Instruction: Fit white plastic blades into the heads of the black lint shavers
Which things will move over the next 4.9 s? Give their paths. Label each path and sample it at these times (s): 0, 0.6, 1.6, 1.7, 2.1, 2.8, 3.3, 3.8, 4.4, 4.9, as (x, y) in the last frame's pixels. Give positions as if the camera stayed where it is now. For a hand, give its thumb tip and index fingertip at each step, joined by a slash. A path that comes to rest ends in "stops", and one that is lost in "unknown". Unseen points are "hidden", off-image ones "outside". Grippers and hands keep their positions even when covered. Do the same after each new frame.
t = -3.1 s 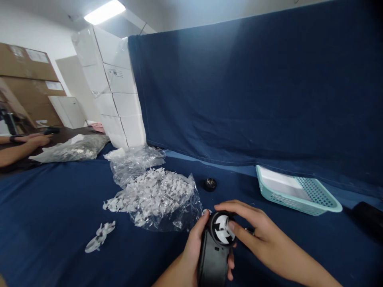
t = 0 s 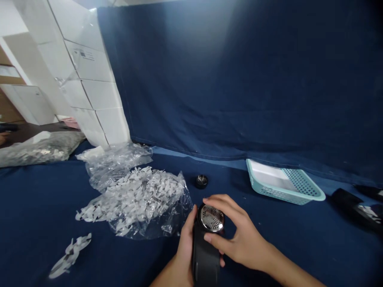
black lint shaver: (206, 248) (220, 260) (208, 253) (209, 255) (217, 253) (218, 262) (219, 262) (219, 261) (217, 258) (217, 258)
round metal mesh cap: (212, 218) (228, 228) (218, 226) (220, 227) (230, 224) (231, 236) (235, 239) (233, 237) (230, 235) (229, 236)
left hand: (197, 208)/(220, 230) (211, 217)/(234, 249) (202, 210)/(220, 235) (203, 210)/(223, 239) (210, 222)/(220, 222) (212, 223)/(222, 227) (215, 226)/(223, 229) (213, 224)/(225, 232) (208, 219)/(224, 232) (208, 218)/(223, 231)
right hand: (211, 236)/(202, 203) (224, 251)/(229, 206) (219, 243)/(213, 210) (221, 245)/(212, 211) (224, 224)/(235, 228) (230, 253)/(226, 219) (230, 258)/(234, 236) (229, 257)/(244, 240) (232, 252)/(223, 213) (229, 252)/(219, 218)

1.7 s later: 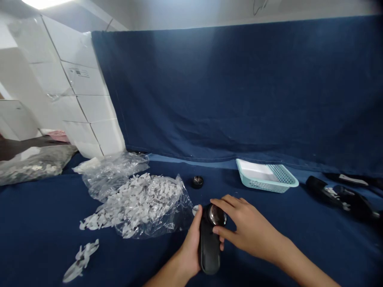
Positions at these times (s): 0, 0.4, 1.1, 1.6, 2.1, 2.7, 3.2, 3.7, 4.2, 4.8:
black lint shaver: (209, 241) (216, 237) (217, 245) (218, 245) (218, 244) (216, 243) stops
round metal mesh cap: (217, 214) (225, 212) (226, 221) (229, 223) (228, 222) (225, 220) stops
left hand: (202, 205)/(220, 226) (208, 212)/(217, 213) (210, 213)/(219, 218) (212, 215)/(220, 219) (211, 214)/(222, 222) (207, 211)/(221, 222) stops
right hand: (218, 228)/(209, 203) (219, 212)/(229, 215) (225, 233)/(221, 208) (226, 237)/(229, 221) (225, 236)/(236, 224) (227, 232)/(218, 204) (225, 233)/(215, 208) (223, 224)/(216, 208) (221, 220)/(217, 204) (224, 232)/(215, 213)

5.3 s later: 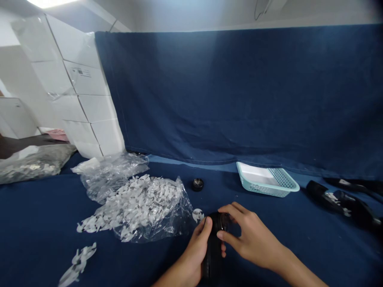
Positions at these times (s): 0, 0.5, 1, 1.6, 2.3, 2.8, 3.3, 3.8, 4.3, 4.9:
black lint shaver: (214, 247) (211, 242) (219, 239) (215, 230) (219, 232) (224, 237) (223, 234) (217, 228) (214, 225) (221, 235)
round metal mesh cap: (223, 222) (222, 216) (230, 215) (226, 210) (234, 214) (242, 218) (240, 217) (233, 211) (229, 209) (228, 207)
left hand: (209, 216)/(218, 224) (204, 209)/(224, 231) (210, 217)/(234, 238) (212, 217)/(224, 244) (223, 230)/(225, 238) (238, 254)/(229, 229) (236, 255)/(225, 221) (229, 242)/(222, 218) (224, 239)/(220, 222) (212, 217)/(235, 236)
right hand: (224, 231)/(218, 214) (219, 219)/(216, 205) (227, 213)/(222, 204) (227, 211)/(224, 200) (233, 215)/(228, 205) (243, 225)/(236, 207) (242, 224)/(237, 206) (236, 215)/(233, 206) (232, 217)/(228, 200) (228, 217)/(227, 201)

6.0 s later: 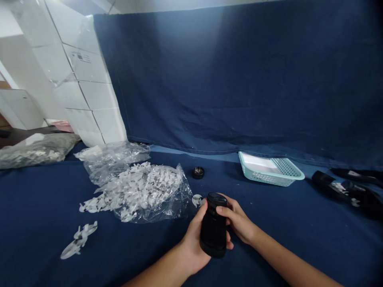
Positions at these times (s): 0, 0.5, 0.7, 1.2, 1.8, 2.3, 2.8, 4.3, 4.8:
black lint shaver: (214, 227) (216, 235) (217, 234) (219, 233) (219, 234) (219, 230) (220, 210) (226, 202) (226, 203)
round metal mesh cap: (218, 199) (225, 206) (226, 205) (226, 203) (226, 203) (224, 201) (228, 193) hidden hidden
left hand: (206, 200)/(228, 215) (211, 203)/(233, 223) (212, 203)/(233, 221) (210, 201)/(234, 221) (211, 202)/(234, 222) (211, 199)/(233, 218) (201, 199)/(232, 213) (219, 216)/(221, 211) (219, 218)/(221, 213)
right hand: (215, 208)/(210, 198) (228, 218)/(213, 203) (226, 213)/(214, 202) (224, 210)/(213, 201) (221, 210)/(213, 199) (221, 208)/(214, 196) (226, 192)/(223, 186) (227, 185)/(220, 186) (227, 185)/(220, 186)

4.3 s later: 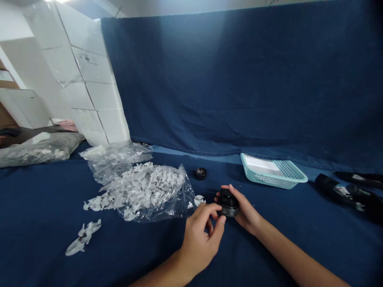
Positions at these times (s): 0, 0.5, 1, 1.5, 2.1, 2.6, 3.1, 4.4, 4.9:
black lint shaver: (228, 203) (228, 204) (221, 203) (222, 204) (222, 200) (225, 191) (230, 200) (220, 199) (226, 207)
left hand: (222, 217)/(223, 211) (222, 218)/(223, 213) (206, 199)/(204, 194) (202, 193)/(199, 191) (199, 195)/(201, 198) (200, 196)/(203, 198) (227, 221)/(224, 210) (215, 212)/(218, 202) (229, 232)/(230, 227)
right hand: (230, 186)/(223, 187) (229, 186)/(222, 187) (231, 187)/(220, 191) (233, 193)/(222, 197) (240, 196)/(224, 202) (238, 186)/(226, 191) (241, 185)/(234, 194) (227, 193)/(210, 200) (231, 189)/(213, 197)

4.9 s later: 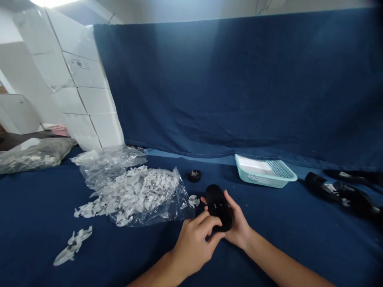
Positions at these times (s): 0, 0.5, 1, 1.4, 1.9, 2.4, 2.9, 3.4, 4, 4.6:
black lint shaver: (218, 208) (218, 208) (215, 208) (214, 205) (214, 205) (213, 205) (214, 208) (204, 217) (196, 233) (198, 248)
round metal mesh cap: hidden hidden hidden hidden hidden hidden hidden (205, 196) (202, 203) (206, 216)
left hand: (221, 233)/(222, 229) (222, 232)/(226, 236) (214, 233)/(216, 230) (209, 228)/(212, 228) (210, 228)/(211, 228) (207, 233)/(210, 234) (205, 222)/(207, 225) (197, 197)/(195, 188) (193, 194)/(209, 209) (197, 197)/(224, 225)
right hand: (223, 190)/(206, 199) (221, 192)/(204, 197) (218, 193)/(206, 198) (217, 196)/(208, 197) (216, 196)/(211, 193) (214, 204)/(214, 198) (213, 202)/(211, 200) (213, 198)/(202, 199) (207, 212)/(207, 199) (207, 231)/(202, 204)

